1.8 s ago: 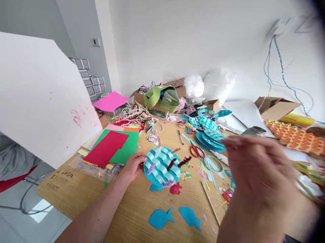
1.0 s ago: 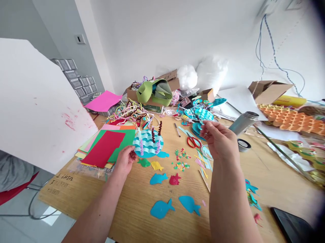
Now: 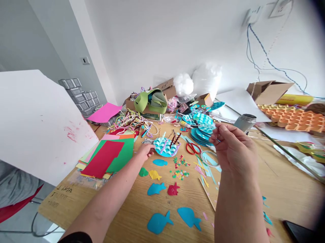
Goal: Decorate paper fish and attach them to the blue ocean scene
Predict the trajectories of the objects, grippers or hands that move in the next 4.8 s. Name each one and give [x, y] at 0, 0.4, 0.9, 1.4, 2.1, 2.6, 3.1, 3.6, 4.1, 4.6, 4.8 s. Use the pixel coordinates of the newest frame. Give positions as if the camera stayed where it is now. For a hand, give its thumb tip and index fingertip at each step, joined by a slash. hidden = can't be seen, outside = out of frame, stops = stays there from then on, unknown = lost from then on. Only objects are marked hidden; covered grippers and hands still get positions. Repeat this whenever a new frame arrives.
large blue paper fish with dots on one side: [188, 217] [188, 217] [188, 217] [188, 217] [188, 217] [186, 217] [189, 240] outside [185, 217] [173, 195] [170, 189]
left hand: [157, 144]/[155, 147] [156, 145]/[156, 148] [154, 147]/[153, 145] [152, 162]/[152, 154] [149, 164]/[152, 157] [144, 161]/[146, 155] [134, 154]/[134, 148] [136, 155]/[137, 150] [148, 163]/[150, 162] [158, 176]/[159, 178] [162, 184]/[161, 186]
right hand: [219, 126]/[219, 127] [216, 126]/[215, 127] [211, 126]/[211, 127] [199, 131]/[199, 130] [193, 223]/[189, 217] outside/[188, 220] outside outside [188, 224]/[188, 213] [177, 195]/[175, 195] [173, 187]/[172, 188]

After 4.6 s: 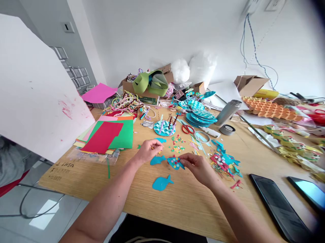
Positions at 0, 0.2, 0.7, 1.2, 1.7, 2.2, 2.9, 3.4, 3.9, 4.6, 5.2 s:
large blue paper fish with dots on one side: [175, 163] [172, 158] [170, 155] [183, 170] [184, 175] [184, 175] [184, 175] [184, 175] [184, 172] [187, 175] [188, 181]
small yellow paper fish with dots: [156, 150] [156, 150] [156, 150] [156, 150] [156, 151] [155, 150] [154, 140] [155, 139] [151, 142] [153, 145] [159, 150]
left hand: [163, 147]/[163, 149] [167, 153]/[165, 156] [164, 148]/[163, 150] [148, 140]/[148, 139] [157, 153]/[157, 151] [156, 150]/[155, 152] [151, 138]/[151, 140] [152, 137]/[152, 139] [149, 138]/[149, 141] [150, 140]/[151, 144] [157, 144]/[157, 148]
right hand: [180, 160]/[177, 161] [176, 155]/[174, 156] [174, 154]/[174, 156] [190, 171]/[187, 171] [193, 179]/[188, 180] [194, 180]/[189, 181] [194, 181]/[189, 181] [194, 180]/[189, 180] [195, 178]/[189, 178] [198, 179]/[192, 178] [179, 158]/[177, 158]

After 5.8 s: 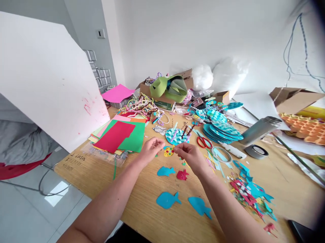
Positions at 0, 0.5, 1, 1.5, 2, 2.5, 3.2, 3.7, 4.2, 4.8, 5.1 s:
small yellow paper fish with dots: [169, 152] [168, 149] [169, 155] [171, 154] [171, 151] [173, 151] [205, 130] [194, 135] [196, 132] stops
left hand: [166, 145]/[165, 145] [166, 148]/[163, 150] [168, 154]/[167, 154] [169, 153]/[166, 154] [168, 151]/[166, 153] [170, 151]/[168, 152] [190, 139]/[191, 132] [189, 140]/[191, 134] stops
right hand: [174, 148]/[175, 152] [172, 146]/[173, 148] [171, 151]/[171, 154] [172, 150]/[173, 152] [175, 149]/[176, 149] [175, 150]/[176, 152] [208, 129]/[207, 131] [204, 137]/[198, 135] [203, 136]/[200, 134] [203, 135]/[201, 134] [200, 134]/[201, 136]

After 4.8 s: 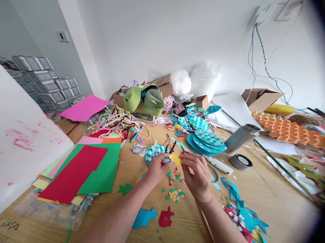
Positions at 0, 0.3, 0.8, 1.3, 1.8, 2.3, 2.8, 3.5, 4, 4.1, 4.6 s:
right hand: [183, 163]/[180, 164] [181, 159]/[182, 161] [180, 165]/[176, 166] [177, 160]/[179, 162] [173, 161]/[175, 162] [173, 160]/[174, 161] [173, 160]/[172, 159] [173, 160]/[172, 158] [173, 159]/[172, 160] [173, 159]/[172, 161] [174, 159]/[174, 162]

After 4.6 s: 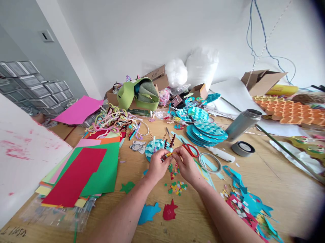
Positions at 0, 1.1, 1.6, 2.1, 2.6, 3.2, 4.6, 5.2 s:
left hand: [172, 156]/[172, 157] [173, 158]/[169, 147] [163, 149]/[166, 142] [135, 133]/[135, 128] [32, 160]/[23, 146] outside [121, 176]/[126, 164] [121, 173]/[127, 160]
right hand: [173, 153]/[173, 157] [182, 148]/[175, 146] [207, 142]/[201, 136] outside/[205, 241] outside outside [176, 218]/[163, 203] [178, 213]/[165, 208]

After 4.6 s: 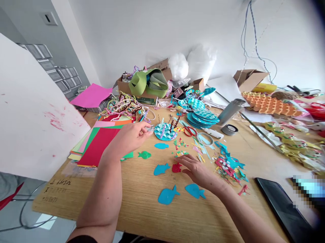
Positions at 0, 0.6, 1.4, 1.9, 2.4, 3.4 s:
small red paper fish: [177, 167] [177, 168] [177, 170] [178, 170] [179, 160] [175, 144]
left hand: [152, 133]/[152, 128] [152, 132]/[152, 126] [151, 133]/[153, 129] [152, 133]/[153, 130] [171, 152]/[172, 143] [172, 143]/[172, 144]
right hand: [183, 170]/[173, 161] [184, 167]/[174, 165] [183, 170]/[175, 170] [183, 172]/[176, 169] [185, 161]/[180, 154] [179, 145]/[179, 148]

